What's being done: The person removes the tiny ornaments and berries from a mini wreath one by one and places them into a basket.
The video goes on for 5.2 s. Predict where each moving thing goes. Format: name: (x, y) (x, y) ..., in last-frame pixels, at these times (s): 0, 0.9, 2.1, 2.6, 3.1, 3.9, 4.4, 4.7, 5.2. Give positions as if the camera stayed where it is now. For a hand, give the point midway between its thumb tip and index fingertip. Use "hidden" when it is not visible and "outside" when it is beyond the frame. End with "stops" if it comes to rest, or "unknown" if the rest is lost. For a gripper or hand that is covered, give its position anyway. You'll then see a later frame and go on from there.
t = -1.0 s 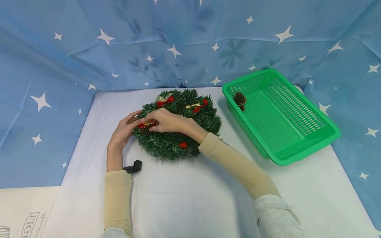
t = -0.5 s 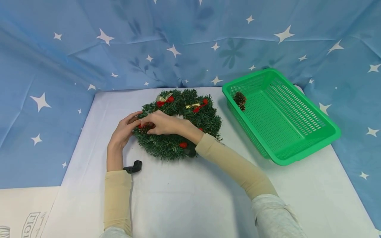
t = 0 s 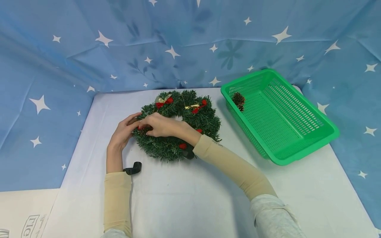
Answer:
small brown pine cone: (146, 129) (147, 126) (155, 121) (162, 116) (170, 112) (184, 107) (190, 105) (194, 103) (202, 100)
right hand: (144, 132) (146, 128) (154, 122) (162, 118) (170, 113) (184, 107) (193, 103) (197, 100) (205, 96)

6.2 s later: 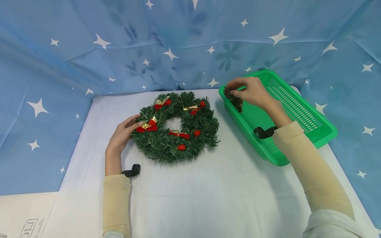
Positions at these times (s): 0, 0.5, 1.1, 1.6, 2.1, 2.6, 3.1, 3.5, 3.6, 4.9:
small brown pine cone: (229, 93) (242, 98) (247, 102) (245, 104) stops
right hand: (233, 89) (246, 94) (251, 99) (249, 102) (248, 103) (249, 103) (250, 100) (247, 98) (246, 98) (222, 92)

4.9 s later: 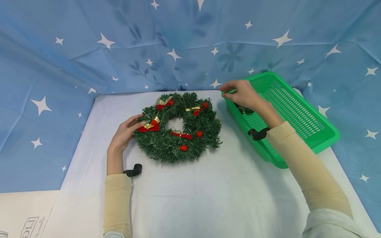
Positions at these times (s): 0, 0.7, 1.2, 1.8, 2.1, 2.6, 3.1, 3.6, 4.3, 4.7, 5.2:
small red berry ornament: (205, 104) (205, 104) (205, 104) (205, 104) (205, 103) (209, 101) (223, 94) (235, 94) (246, 101) (247, 105) (245, 108)
right hand: (225, 93) (209, 101) (207, 105) (207, 105) (208, 103) (212, 102) (226, 95) (238, 94) (250, 101) (249, 105) (248, 106)

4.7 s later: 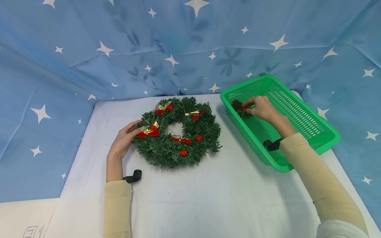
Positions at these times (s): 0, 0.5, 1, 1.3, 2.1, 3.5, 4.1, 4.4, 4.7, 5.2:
right hand: (248, 108) (247, 109) (247, 110) (248, 109) (241, 103) (218, 96) (205, 98) (198, 99) (193, 100) (184, 102)

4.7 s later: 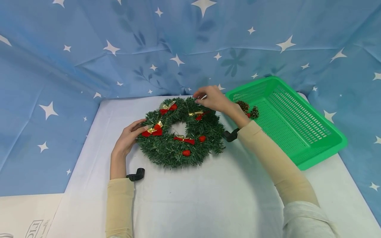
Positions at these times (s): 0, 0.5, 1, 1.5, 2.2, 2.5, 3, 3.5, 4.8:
small red berry ornament: (174, 107) (174, 107) (174, 107) (173, 107) (173, 107) (173, 107) (180, 105) (188, 104) (224, 102)
right hand: (197, 100) (188, 102) (180, 104) (175, 107) (174, 107) (175, 106) (181, 105) (190, 106) (226, 102)

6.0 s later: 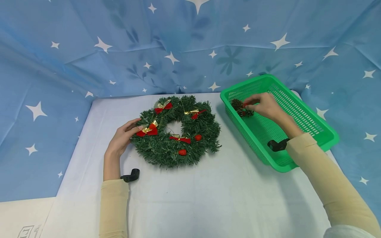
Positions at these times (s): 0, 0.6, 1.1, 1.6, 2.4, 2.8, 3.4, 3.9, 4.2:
small red berry ornament: (245, 105) (244, 108) (243, 110) (243, 110) (240, 112) (240, 112) hidden hidden hidden
right hand: (248, 105) (247, 107) (246, 109) (247, 108) (246, 103) (246, 102) (238, 107) (230, 115) (224, 120)

